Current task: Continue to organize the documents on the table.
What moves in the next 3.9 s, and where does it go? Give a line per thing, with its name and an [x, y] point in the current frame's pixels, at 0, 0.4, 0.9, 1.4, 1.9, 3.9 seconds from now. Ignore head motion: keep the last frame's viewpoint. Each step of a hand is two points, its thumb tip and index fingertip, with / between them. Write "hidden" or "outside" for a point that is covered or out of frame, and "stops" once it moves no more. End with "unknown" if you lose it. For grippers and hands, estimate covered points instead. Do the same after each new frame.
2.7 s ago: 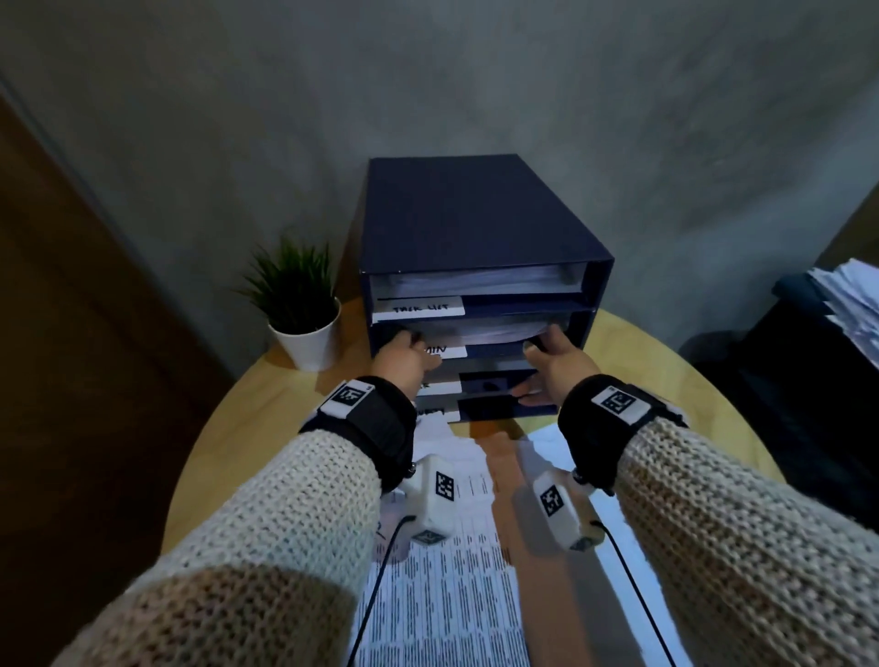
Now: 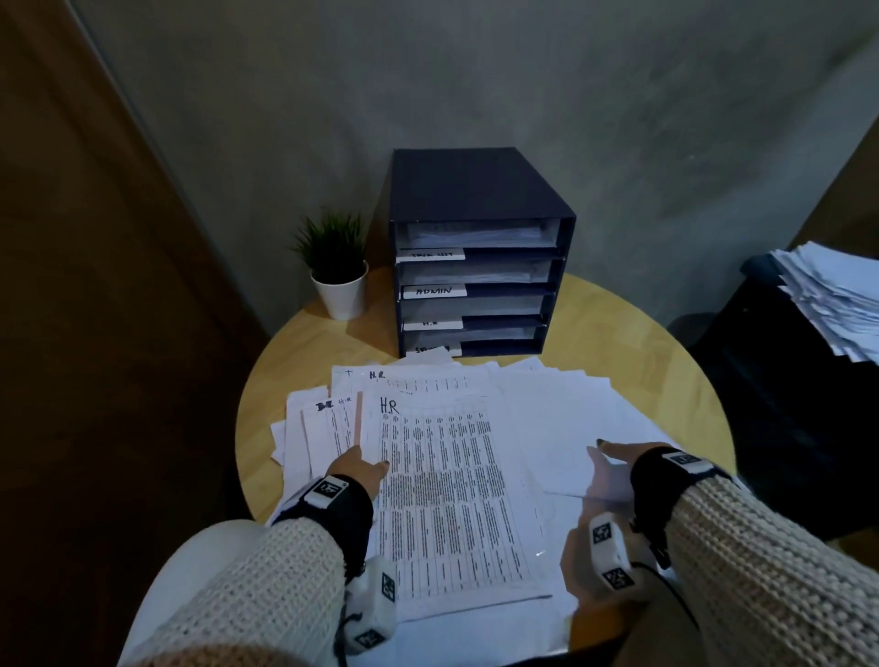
printed sheets headed HR in black: [446, 492] [449, 495] [439, 491] [451, 576] [418, 617] [450, 640]
Admin sheet with text columns: [570, 433] [570, 420] [508, 442] [436, 467] [459, 501] [451, 503]
left hand: [384, 454]/[349, 443] [364, 460]/[336, 456] [362, 475]/[347, 462] [366, 468]/[340, 457] [387, 485]/[359, 455] [377, 471]/[348, 449]
right hand: [604, 441]/[636, 458] [582, 431]/[608, 451] unknown

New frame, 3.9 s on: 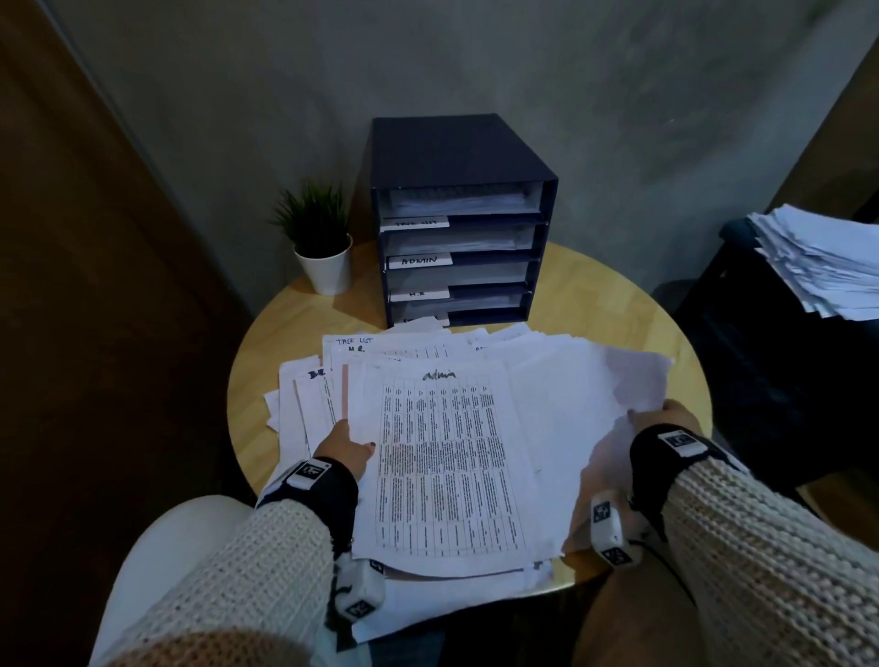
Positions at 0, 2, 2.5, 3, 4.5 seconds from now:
printed sheets headed HR in black: [446, 589] [451, 588] [456, 574] [458, 579] [380, 459]
Admin sheet with text columns: [444, 465] [366, 459] [363, 457] hidden hidden
Admin sheet with printed table: [597, 426] [451, 441] [450, 439] [412, 365] [418, 392]
sheaf of Task List sheets: hidden hidden [555, 303] [442, 464] [508, 458]
left hand: [370, 437]/[340, 418] [373, 445]/[350, 414] [368, 433]/[346, 418] [361, 409]/[351, 428] [339, 432]/[354, 419]

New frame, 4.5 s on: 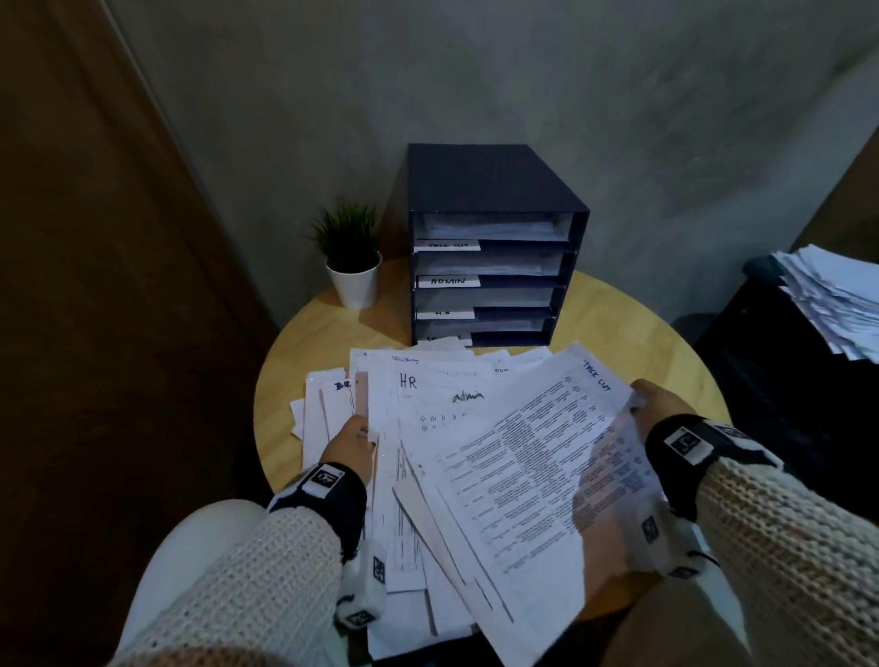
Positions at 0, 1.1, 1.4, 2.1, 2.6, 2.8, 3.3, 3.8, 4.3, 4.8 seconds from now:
printed sheets headed HR in black: [401, 474] [440, 415] hidden hidden hidden hidden hidden hidden hidden hidden
sheaf of Task List sheets: [529, 481] [504, 508] [485, 498] [498, 486] [508, 471] [504, 477] [507, 475] [503, 482] [505, 477] [507, 471]
single Task List sheet: [365, 360] [365, 360] [365, 360] [365, 360] [365, 360] [365, 360] [365, 360] [382, 417] [388, 389] [377, 379]
left hand: [362, 444]/[378, 432] [410, 457]/[410, 421] [450, 427]/[444, 408] [385, 426]/[369, 423] [406, 429]/[405, 429] [348, 443]/[369, 436] [387, 436]/[382, 424] [367, 436]/[364, 438] [356, 402]/[350, 398] [328, 374]/[327, 355]
right hand: [638, 410]/[635, 392] [569, 404]/[550, 401] [544, 384]/[522, 385] [559, 458]/[581, 447] [566, 454]/[588, 450] [564, 452]/[591, 443] [568, 455]/[591, 451] [563, 451]/[587, 450] [564, 455]/[591, 451] [569, 457]/[593, 452]

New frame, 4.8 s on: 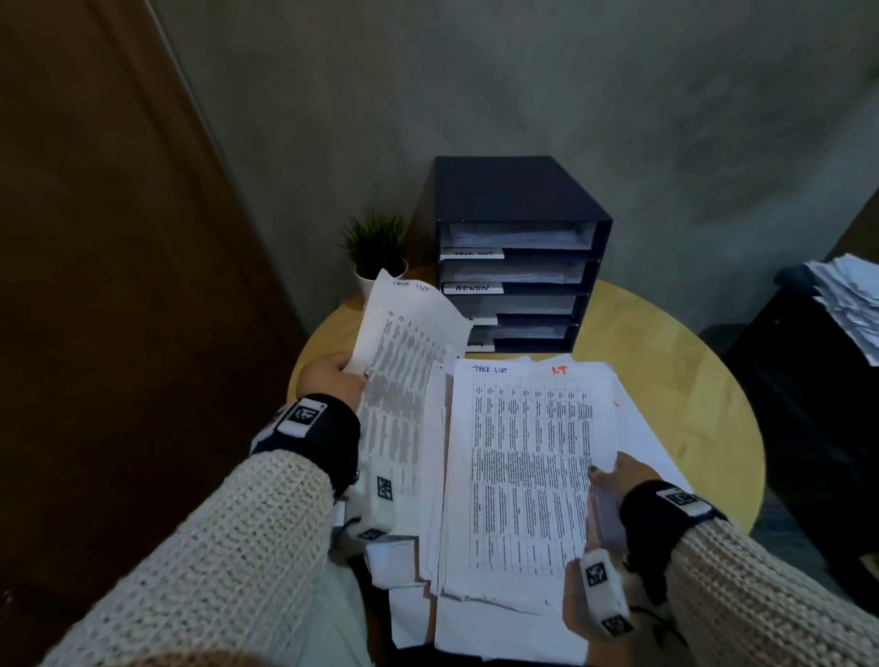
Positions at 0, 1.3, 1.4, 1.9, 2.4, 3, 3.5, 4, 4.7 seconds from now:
sheaf of Task List sheets: [529, 474] [511, 475] [500, 474] [515, 456] [529, 484] [528, 484] [545, 464] [566, 448] [574, 446]
single Task List sheet: [405, 378] [439, 413] hidden hidden hidden hidden hidden hidden hidden
printed sheet headed HR in red: [377, 420] [377, 420] [377, 420] [377, 420] [385, 440] [394, 430] [392, 364] [390, 278] [418, 340]
left hand: [358, 374]/[357, 356] [439, 440]/[412, 439] [450, 454]/[427, 444] [456, 433]/[452, 439] [371, 453]/[343, 453] [375, 436]/[371, 426] [355, 362]/[347, 355] [339, 295]/[326, 280] [373, 344]/[358, 328]
right hand: [590, 461]/[616, 458] [585, 456]/[597, 452] [584, 436]/[603, 430] [573, 450]/[606, 445] [593, 453]/[623, 453] [590, 460]/[625, 450] [606, 459]/[635, 449] [603, 462]/[618, 455] [625, 456]/[625, 448]

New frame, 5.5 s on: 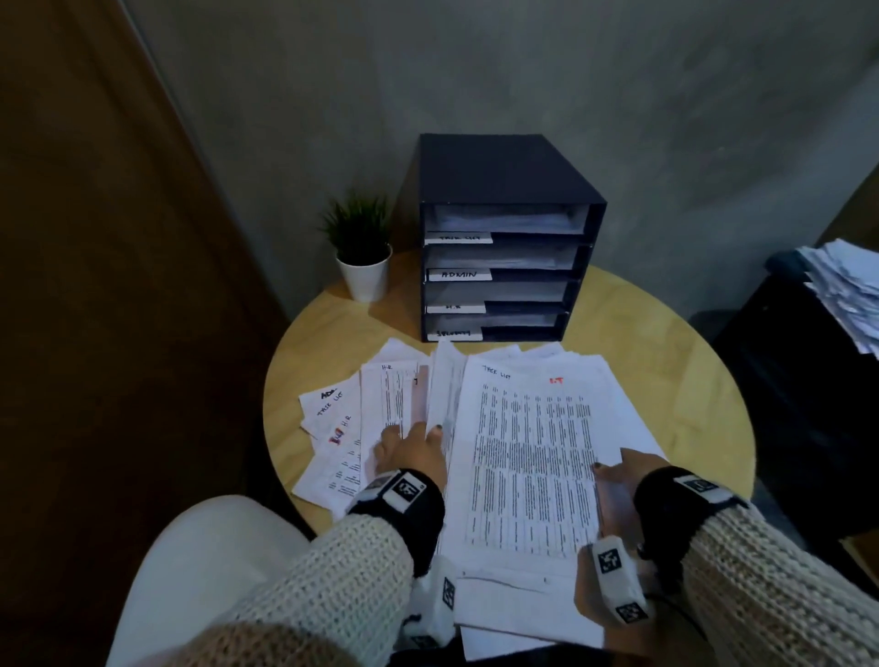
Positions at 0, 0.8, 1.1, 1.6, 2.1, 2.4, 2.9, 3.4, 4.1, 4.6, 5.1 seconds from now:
printed sheet headed HR in red: [445, 399] [486, 386] [488, 373] [451, 392] [486, 388] [440, 419] [441, 406] [438, 382] [468, 378] [455, 382] [460, 381]
left hand: [431, 425]/[423, 426] [461, 438]/[475, 420] [495, 439]/[476, 394] [455, 442]/[440, 429] [443, 420]/[456, 420] [416, 441]/[366, 430] [412, 440]/[414, 425] [426, 434]/[436, 393] [446, 421]/[447, 403] [429, 432]/[436, 414] [421, 418]/[435, 422]

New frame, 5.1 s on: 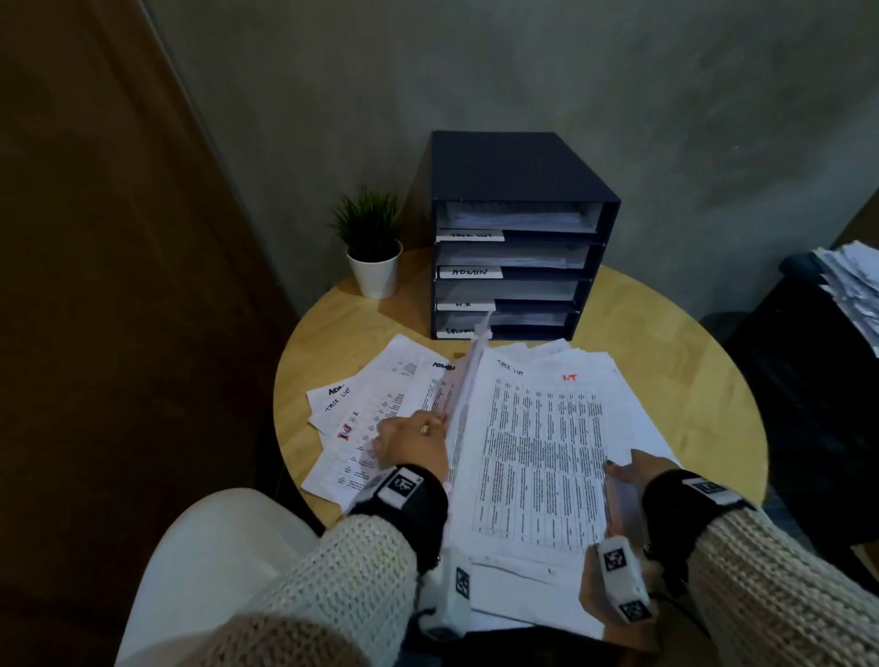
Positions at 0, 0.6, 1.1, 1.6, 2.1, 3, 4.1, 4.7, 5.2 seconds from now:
sheaf of Task List sheets: [538, 468] [549, 472] [546, 473] [544, 466] [552, 466] [573, 483] [554, 436] [543, 446] [534, 455]
printed sheet headed HR in red: [470, 378] [508, 397] [504, 388] [483, 380] [503, 369] hidden hidden hidden hidden
printed sheet with bold black heading: hidden hidden hidden hidden hidden [527, 370] [470, 489] [393, 392] [439, 384]
left hand: [431, 415]/[444, 419] [488, 430]/[489, 416] [468, 428]/[467, 422] [468, 410]/[483, 424] [479, 396]/[480, 408] [540, 444]/[578, 428] [485, 417]/[499, 408] [339, 345]/[320, 334] [447, 412]/[439, 404]
right hand: [605, 450]/[635, 443] [605, 450]/[637, 442] [605, 450]/[635, 443] [607, 451]/[634, 442] [613, 449]/[641, 441] [622, 440]/[638, 432] [585, 443]/[586, 425] [609, 438]/[617, 430] [600, 447]/[612, 443]

